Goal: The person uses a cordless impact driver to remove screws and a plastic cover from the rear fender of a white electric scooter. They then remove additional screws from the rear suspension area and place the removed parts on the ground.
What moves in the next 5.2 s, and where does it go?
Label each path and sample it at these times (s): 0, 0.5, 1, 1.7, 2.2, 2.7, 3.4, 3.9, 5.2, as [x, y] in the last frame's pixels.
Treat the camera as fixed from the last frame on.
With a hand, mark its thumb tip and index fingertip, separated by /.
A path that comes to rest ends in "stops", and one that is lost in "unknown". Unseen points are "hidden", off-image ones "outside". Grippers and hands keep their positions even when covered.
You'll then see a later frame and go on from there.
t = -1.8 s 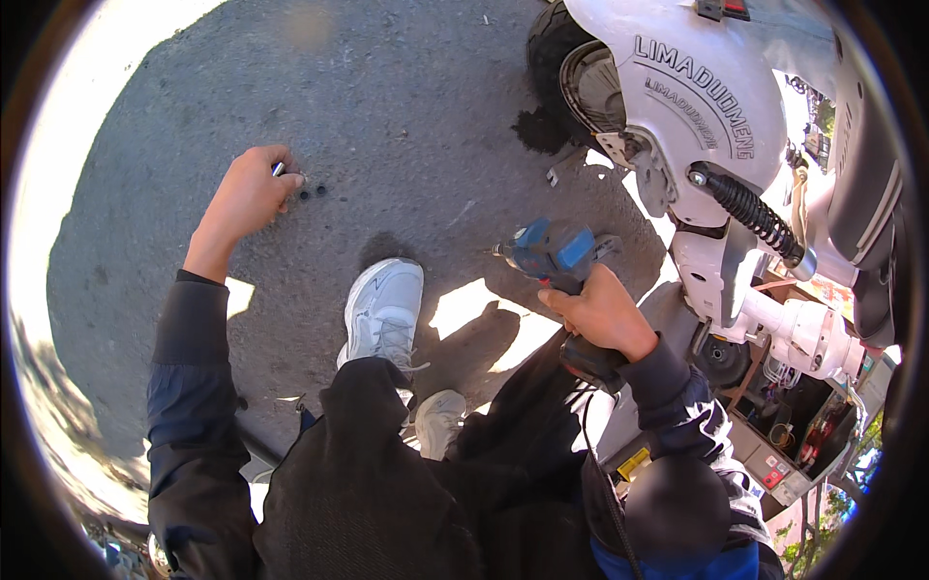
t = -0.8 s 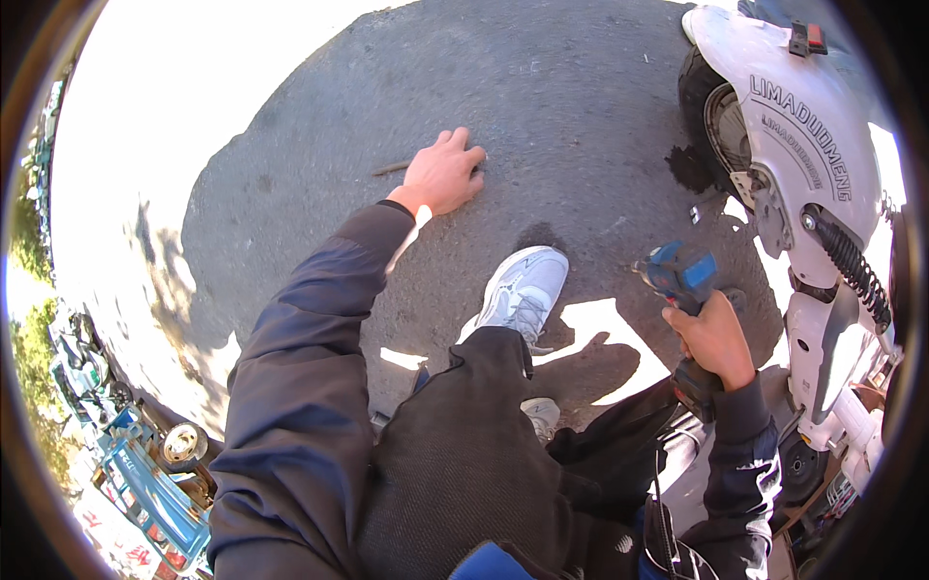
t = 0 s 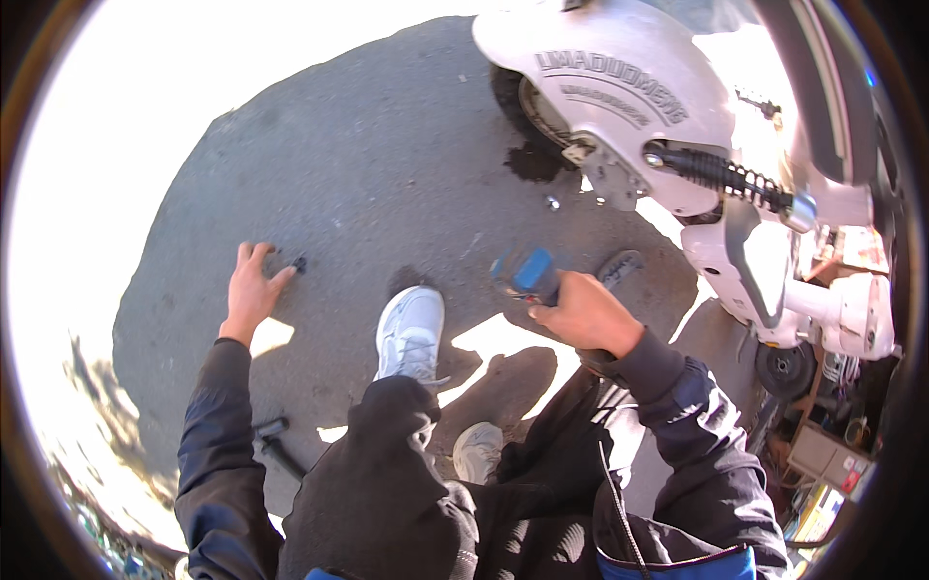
blue cordless impact driver: [531, 277] [510, 294] [532, 307] hidden hidden hidden hidden hidden outside
chrome socket: hidden [269, 212] [227, 557] [146, 528] hidden hidden hidden hidden outside
long screwdriver bit: hidden hidden hidden [53, 410] hidden hidden hidden hidden outside
left hand: [289, 271]/[273, 250] [300, 199]/[275, 237] [169, 480]/[232, 510] [80, 437]/[124, 464] unknown
right hand: [539, 308]/[546, 297] [531, 315]/[539, 311] [547, 338]/[544, 326] unknown

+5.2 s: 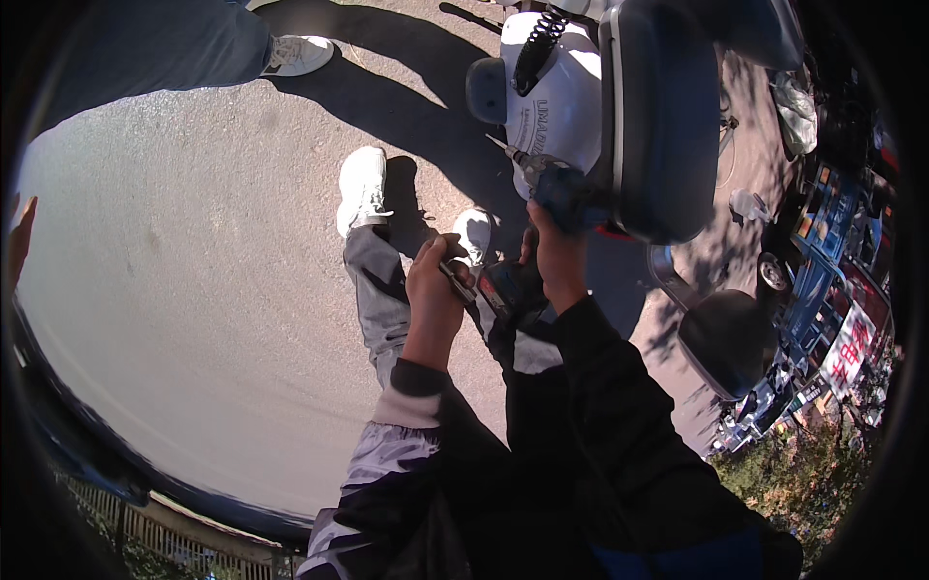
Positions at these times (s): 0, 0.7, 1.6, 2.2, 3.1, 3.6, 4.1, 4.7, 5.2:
blue cordless impact driver: [559, 203] [469, 207] [437, 150] [431, 158] [425, 148] [427, 156] stops
chrome socket: [457, 281] [414, 89] hidden hidden hidden hidden hidden hidden hidden
long screwdriver bit: [499, 145] [455, 160] hidden hidden hidden hidden hidden hidden hidden
left hand: [435, 237]/[454, 240] [434, 100]/[425, 95] [490, 74]/[499, 65] [497, 76]/[503, 65] [507, 64]/[508, 54] [513, 62]/[509, 50] [507, 76]/[518, 61] [508, 70]/[512, 61] [505, 73]/[509, 61]
right hand: [530, 203]/[531, 215] [449, 205]/[449, 219] [431, 171]/[442, 174] [428, 182]/[435, 184] [425, 182]/[426, 178] [422, 183]/[431, 182] stops

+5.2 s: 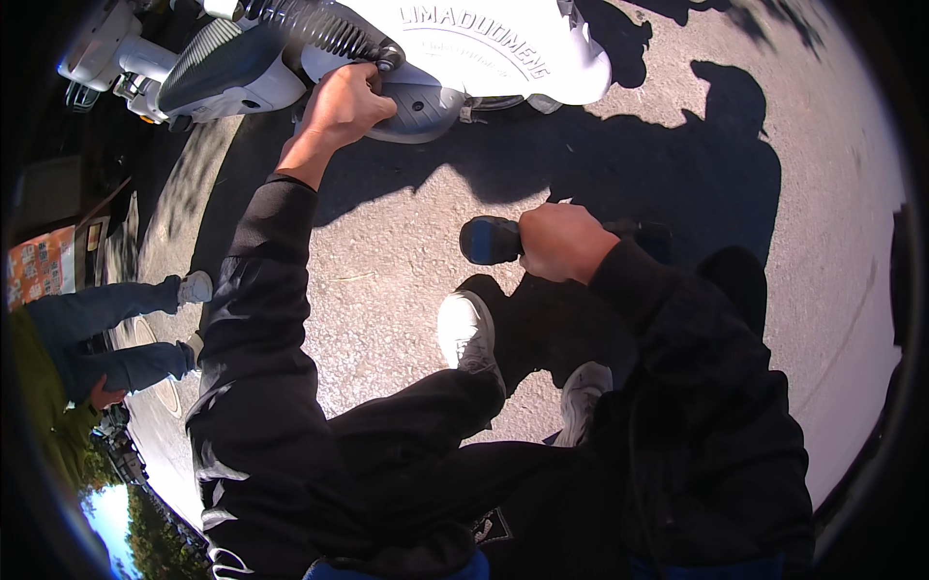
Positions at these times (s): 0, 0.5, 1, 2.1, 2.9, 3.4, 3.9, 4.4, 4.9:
blue cordless impact driver: [496, 239] [494, 240] [510, 229] outside outside outside outside outside outside
chrome socket: hidden hidden [366, 155] [411, 172] [412, 174] [412, 174] [401, 182] [388, 178] [377, 175]
long screwdriver bit: hidden hidden hidden [404, 94] [394, 100] [396, 99] [395, 98] [371, 110] [340, 113]
left hand: [383, 104]/[369, 97] [365, 97]/[366, 98] [376, 89]/[387, 103] [406, 108]/[419, 111] [408, 112]/[421, 110] [408, 113]/[420, 109] [396, 111]/[417, 122] [408, 136]/[409, 133] [366, 106]/[390, 115]
right hand: [535, 260]/[541, 248] [535, 254]/[538, 246] [541, 250]/[550, 236] [507, 56]/[537, 53] [458, 20]/[495, 23] [456, 20]/[490, 23] [469, 24]/[534, 36] [492, 8]/[540, 34] [402, 46]/[451, 48]

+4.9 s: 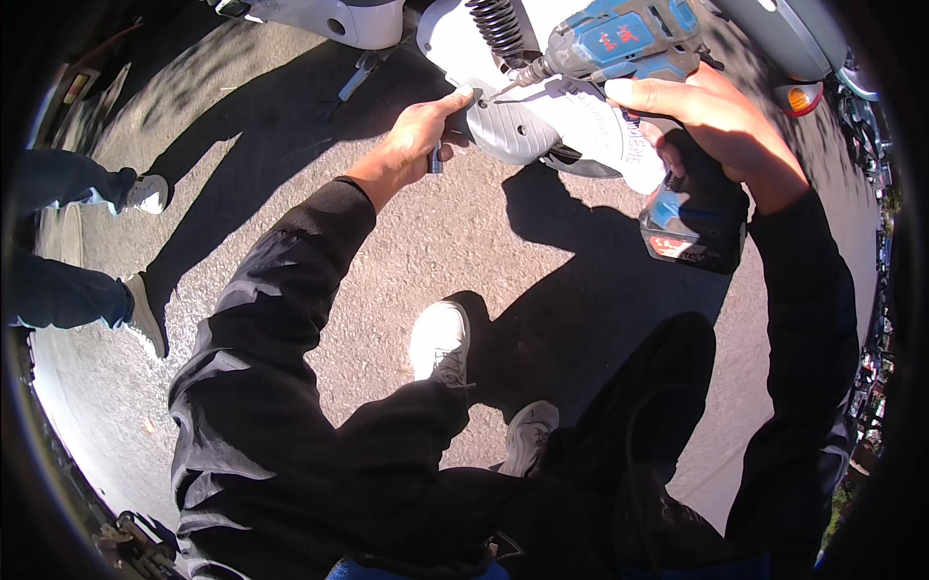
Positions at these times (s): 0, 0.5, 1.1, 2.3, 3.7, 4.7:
blue cordless impact driver: [633, 52] [597, 40] [552, 15] [612, 40] [566, 35] [525, 296]
chrome socket: [436, 159] [435, 158] [438, 158] [418, 152] hidden hidden
long screwdriver bit: [501, 93] [489, 93] [484, 90] [498, 94] [491, 85] [507, 219]
left hand: [466, 91]/[476, 111] [468, 96]/[477, 113] [464, 95]/[476, 111] [466, 99]/[455, 102] [485, 106]/[473, 94] [490, 101]/[458, 126]
right hand: [618, 90]/[631, 112] [596, 89]/[608, 109] [569, 48]/[590, 61] [606, 63]/[620, 88] [604, 59]/[596, 56] [551, 308]/[541, 277]

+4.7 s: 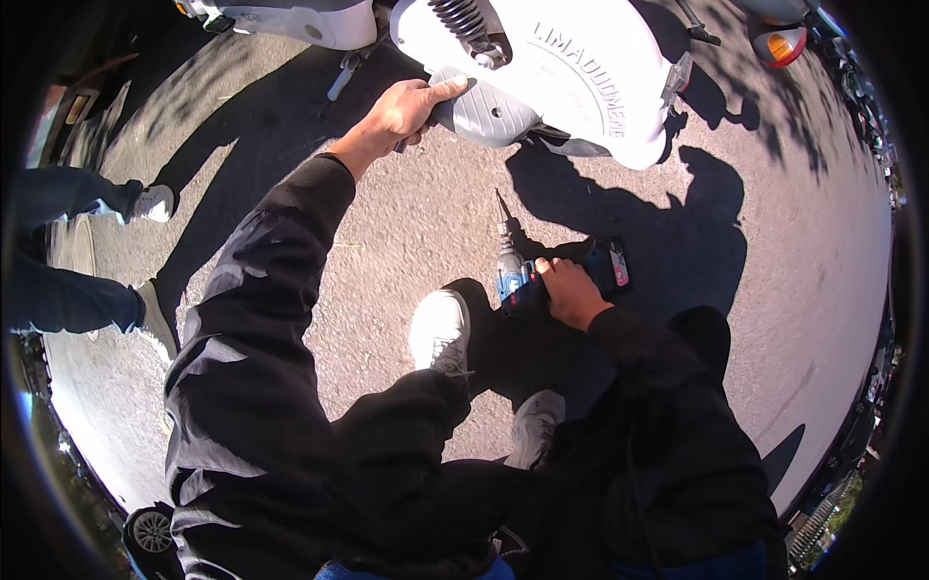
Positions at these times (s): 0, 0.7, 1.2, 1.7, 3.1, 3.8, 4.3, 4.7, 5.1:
blue cordless impact driver: [525, 281] [521, 280] [521, 280] [521, 280] [521, 280] [529, 284] [542, 285] stops
gray oval plastic cover: [485, 110] [482, 114] [485, 116] [481, 118] [471, 119] [314, 231] [283, 219] [283, 228] [265, 229]
long screwdriver bit: [502, 204] [501, 209] [501, 209] [501, 209] [501, 209] [509, 210] [529, 204] [536, 202] [537, 202]
left hand: [468, 84]/[442, 113] [469, 81]/[457, 99] [469, 93]/[441, 111] [469, 92]/[450, 102] [443, 88]/[447, 113] [299, 207]/[297, 222] [260, 206]/[265, 224] [259, 219]/[266, 229] [240, 216]/[237, 231]
right hand: [553, 294]/[541, 261] [500, 112]/[498, 146] [508, 121]/[504, 154] [513, 125]/[499, 151] [505, 117]/[486, 133] [549, 304]/[553, 269] [568, 300]/[564, 267] [574, 303]/[570, 262] [572, 309]/[571, 266]

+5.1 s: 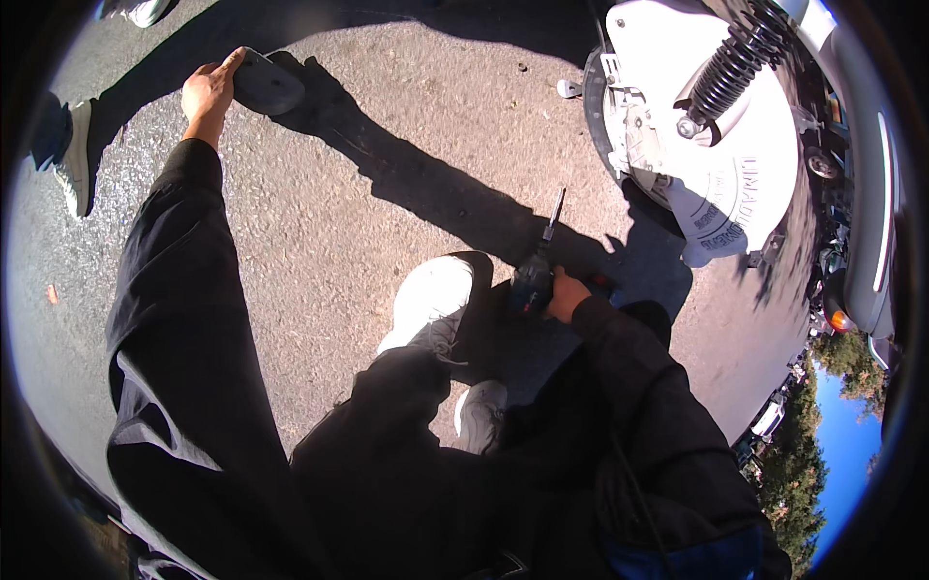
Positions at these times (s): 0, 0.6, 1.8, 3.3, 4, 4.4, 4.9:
blue cordless impact driver: [534, 284] [532, 281] [528, 283] [572, 295] [564, 291] [582, 231] [550, 152]
gray oval plastic cover: [266, 83] [272, 56] stops
chrome socket: hidden [258, 108] hidden [485, 247] hidden hidden hidden
long screwdriver bit: [559, 206] [557, 205] [549, 206] [459, 176] [457, 182] [264, 223] [259, 223]
left hand: [242, 52]/[223, 70] [248, 85]/[250, 77] [264, 77]/[259, 75] [503, 190]/[497, 181] [503, 211]/[479, 205] [299, 242]/[247, 204] [305, 248]/[249, 221]
right hand: [543, 317]/[557, 277] [543, 311]/[556, 270] [540, 307]/[547, 276] [527, 319]/[531, 304] [525, 308]/[533, 287] [544, 239]/[552, 229] [532, 195]/[559, 151]

